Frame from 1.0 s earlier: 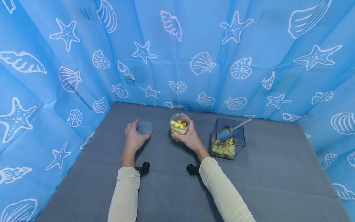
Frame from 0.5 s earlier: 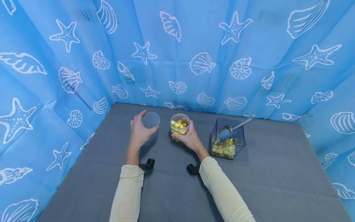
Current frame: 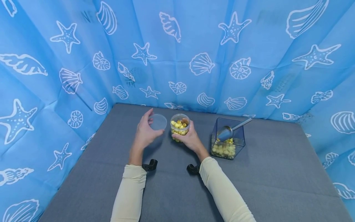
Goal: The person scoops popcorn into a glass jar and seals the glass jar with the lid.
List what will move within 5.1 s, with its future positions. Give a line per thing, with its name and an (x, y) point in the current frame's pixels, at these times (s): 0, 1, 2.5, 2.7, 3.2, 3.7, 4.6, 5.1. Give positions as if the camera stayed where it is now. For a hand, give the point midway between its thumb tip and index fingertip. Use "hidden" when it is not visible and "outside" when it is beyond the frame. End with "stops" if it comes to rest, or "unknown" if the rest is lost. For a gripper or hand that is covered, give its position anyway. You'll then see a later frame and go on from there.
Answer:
round translucent lid: (158, 122) (164, 117) (181, 120) stops
left hand: (161, 119) (170, 112) (190, 118) (190, 118) (192, 118) (192, 119) (187, 115) (172, 120)
right hand: (182, 126) (182, 126) (183, 126) (183, 127) (183, 127) (183, 127) (184, 128) (194, 120)

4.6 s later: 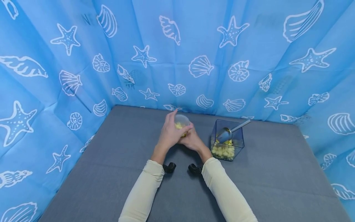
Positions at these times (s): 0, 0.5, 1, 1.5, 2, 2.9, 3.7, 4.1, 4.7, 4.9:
left hand: (187, 116) (171, 121) (182, 124) stops
right hand: (183, 129) (193, 121) (184, 121) (181, 123) (182, 123) (182, 126) (180, 122) stops

